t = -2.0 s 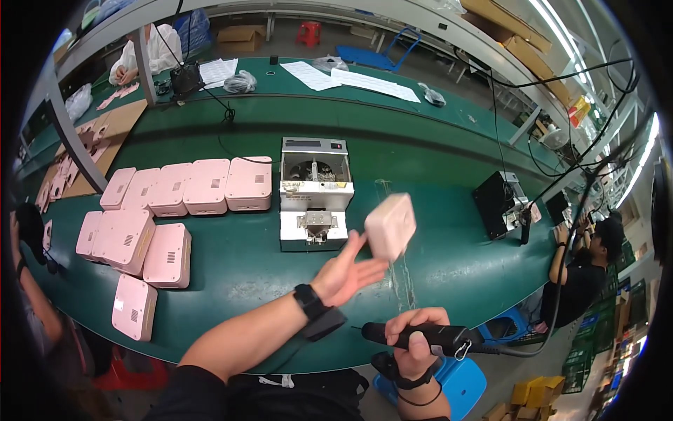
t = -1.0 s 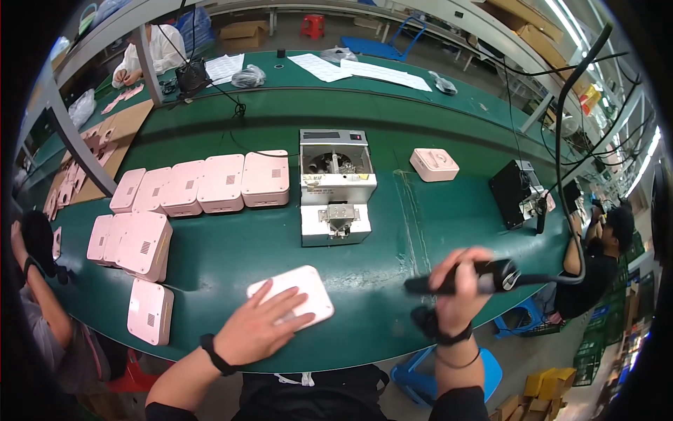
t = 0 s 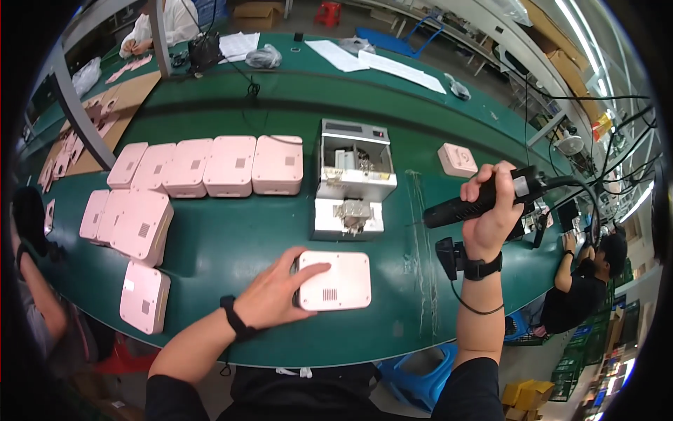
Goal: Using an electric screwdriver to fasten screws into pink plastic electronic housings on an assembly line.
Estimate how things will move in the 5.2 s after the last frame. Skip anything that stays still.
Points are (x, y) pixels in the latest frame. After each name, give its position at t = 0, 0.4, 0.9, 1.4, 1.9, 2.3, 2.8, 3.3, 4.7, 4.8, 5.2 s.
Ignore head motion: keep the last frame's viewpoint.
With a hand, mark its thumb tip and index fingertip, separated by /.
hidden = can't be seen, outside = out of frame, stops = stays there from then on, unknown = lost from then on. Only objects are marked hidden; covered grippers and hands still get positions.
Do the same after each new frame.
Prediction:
black electric screwdriver: (486, 198) (416, 177) (418, 222) (414, 224) (423, 188) (399, 214) (381, 215) (417, 188) (423, 199) (431, 230) (423, 273)
pink plastic housing: (334, 280) (311, 289) (305, 284) (303, 283) (303, 285) (301, 284) (303, 283) (340, 282) (300, 277) stops
left hand: (312, 311)/(326, 267) (304, 313)/(316, 269) (304, 311)/(318, 267) (304, 310)/(318, 267) (305, 312)/(319, 268) (306, 311)/(320, 268) (306, 310)/(319, 267) (336, 308)/(354, 267) (301, 302)/(315, 261) stops
right hand: (499, 166)/(496, 166) (416, 142)/(415, 140) (423, 192)/(420, 188) (414, 201)/(411, 197) (439, 151)/(427, 150) (411, 181)/(401, 175) (388, 187)/(379, 183) (427, 152)/(416, 151) (445, 160)/(426, 160) (458, 190)/(436, 186) (449, 254)/(432, 244)

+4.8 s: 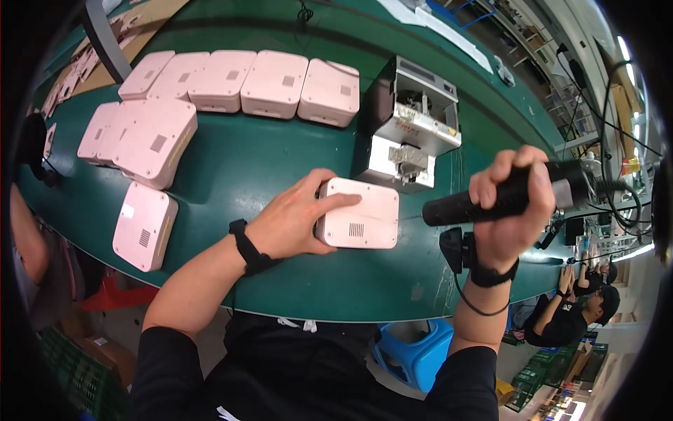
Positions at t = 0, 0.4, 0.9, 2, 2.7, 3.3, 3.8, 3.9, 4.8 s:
black electric screwdriver: (507, 196) (488, 236) (501, 217) (465, 261) (515, 168) (456, 252) (411, 261) (403, 259) (489, 312)
pink plastic housing: (359, 214) (360, 214) (360, 216) (359, 216) (364, 216) (363, 214) (366, 212) (364, 213) (463, 226)
left hand: (330, 244)/(357, 200) (328, 244)/(357, 200) (329, 244)/(358, 202) (333, 245)/(360, 202) (337, 246)/(365, 202) (344, 243)/(370, 202) (344, 243)/(371, 202) (342, 243)/(368, 201) (446, 202)/(454, 219)
right hand: (542, 166)/(520, 154) (520, 224)/(501, 209) (534, 202)/(511, 189) (493, 262)/(475, 231) (558, 148)/(531, 133) (532, 267)/(497, 208) (444, 295)/(435, 227) (449, 277)/(434, 221) (497, 309)/(498, 295)

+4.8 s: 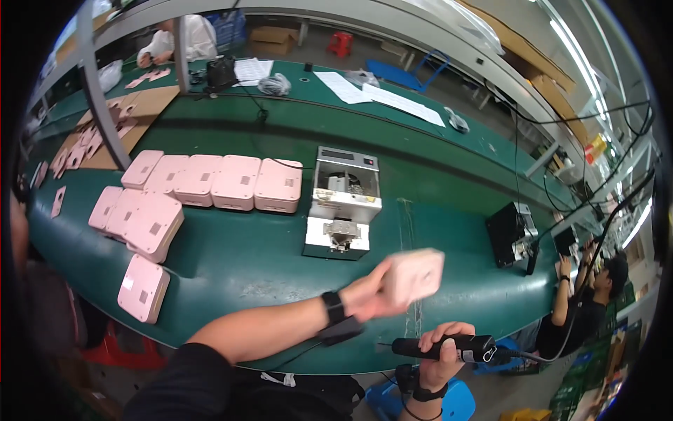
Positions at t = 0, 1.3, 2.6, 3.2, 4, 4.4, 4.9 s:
black electric screwdriver: (444, 347) (438, 266) (398, 228) (395, 199) (369, 220) (402, 199) (383, 221)
pink plastic housing: (413, 277) (460, 191) (460, 191) hidden hidden hidden hidden
pink plastic housing: (143, 288) (327, 292) (312, 281) (312, 281) (312, 282) (329, 289) (339, 287)
left hand: (391, 260)/(409, 273) (316, 326)/(332, 280) (296, 311)/(309, 270) (297, 310)/(310, 271) (298, 312)/(311, 273) (311, 317)/(328, 277) (323, 315)/(340, 277)
right hand: (448, 342)/(453, 329) (437, 250)/(434, 239) (402, 207)/(394, 208) (404, 173)/(392, 175) (367, 201)/(359, 203) (404, 173)/(394, 174) (390, 196)/(375, 198)

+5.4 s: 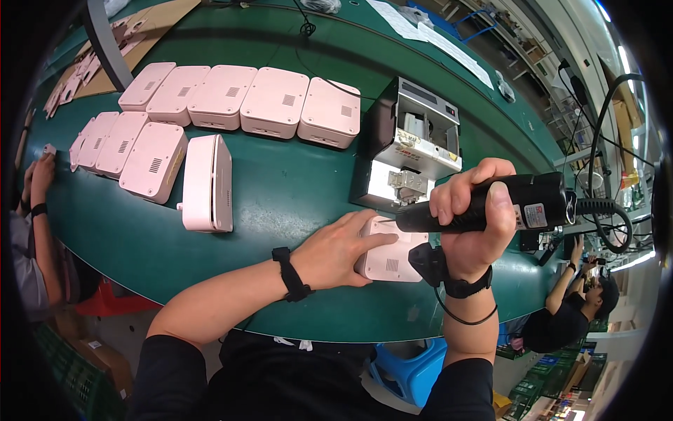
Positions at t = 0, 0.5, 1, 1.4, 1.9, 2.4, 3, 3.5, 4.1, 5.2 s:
black electric screwdriver: (487, 206) (505, 175) (479, 212) (471, 217) (501, 173) (510, 270) (492, 270) (504, 182) (483, 283) (511, 195)
pink plastic housing: (393, 249) (394, 250) (395, 251) (393, 250) (374, 242) stops
left hand: (368, 279)/(397, 238) (367, 278)/(398, 239) (368, 281)/(398, 241) (369, 278)/(399, 240) (348, 269)/(374, 229) (343, 264)/(369, 225) (342, 263)/(368, 224) (344, 267)/(371, 228) (343, 264)/(372, 224) (348, 265)/(375, 228)
right hand: (501, 188)/(479, 177) (528, 146)/(505, 143) (502, 192)/(477, 180) (482, 199)/(461, 188) (523, 150)/(503, 148) (538, 257)/(518, 242) (508, 263)/(489, 249) (531, 157)/(506, 152) (517, 276)/(489, 251) (547, 173)/(522, 163)

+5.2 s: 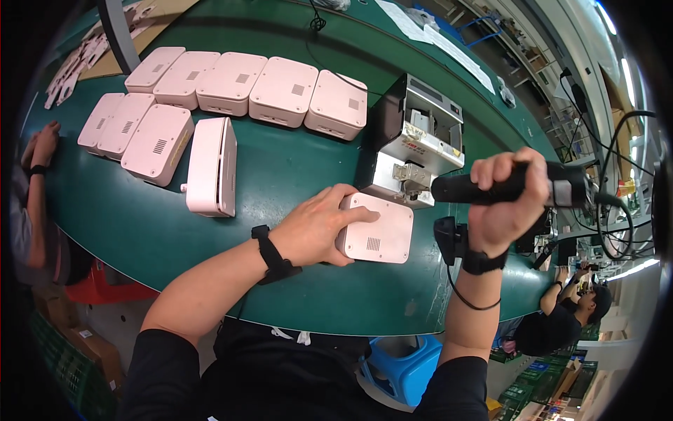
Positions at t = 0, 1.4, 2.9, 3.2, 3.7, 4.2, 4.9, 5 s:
black electric screwdriver: (510, 185) (442, 257) (488, 326) (493, 323) (492, 304) (463, 238) (563, 171) (542, 151)
pink plastic housing: (375, 228) (364, 225) (488, 199) (531, 179) stops
pink plastic housing: (211, 166) (211, 166) (211, 166) (211, 166) (248, 195) (309, 282) (293, 262) (291, 264)
left hand: (347, 254)/(375, 217) (349, 253)/(375, 213) (460, 189)/(461, 204) (408, 257)/(422, 212) (247, 216)/(244, 163) (299, 303)/(322, 261) (280, 295)/(275, 239) (285, 305)/(280, 250)
right hand: (545, 164)/(521, 154) (484, 271)/(460, 221) (489, 315)/(492, 307) (498, 313)/(498, 306) (496, 291)/(494, 284) (480, 221)/(468, 206) (613, 198)/(597, 163) (581, 135)/(549, 114)

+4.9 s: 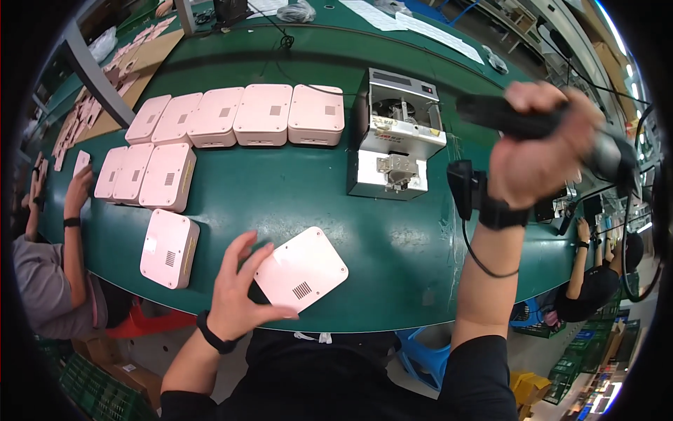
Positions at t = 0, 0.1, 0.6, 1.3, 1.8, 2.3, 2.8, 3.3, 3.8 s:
black electric screwdriver: (542, 124) (512, 108) (479, 137) (483, 185) (476, 195) (488, 186) (491, 151) (473, 166) (500, 158)
pink plastic housing: (301, 269) (300, 271) (364, 239) (360, 241) (360, 242) (364, 243) (378, 234) stops
left hand: (291, 301)/(276, 251) (298, 310)/(282, 260) (339, 273)/(364, 227) (335, 273)/(361, 227) (335, 275)/(362, 228) (341, 273)/(364, 228) (354, 264)/(380, 220) stops
right hand: (607, 139)/(579, 104) (547, 77)/(511, 66) (493, 95)/(472, 100) (498, 152)/(481, 152) (500, 172)/(474, 169) (508, 164)/(485, 160) (488, 115)/(470, 121) (472, 142)/(457, 143) (513, 126)/(493, 123)

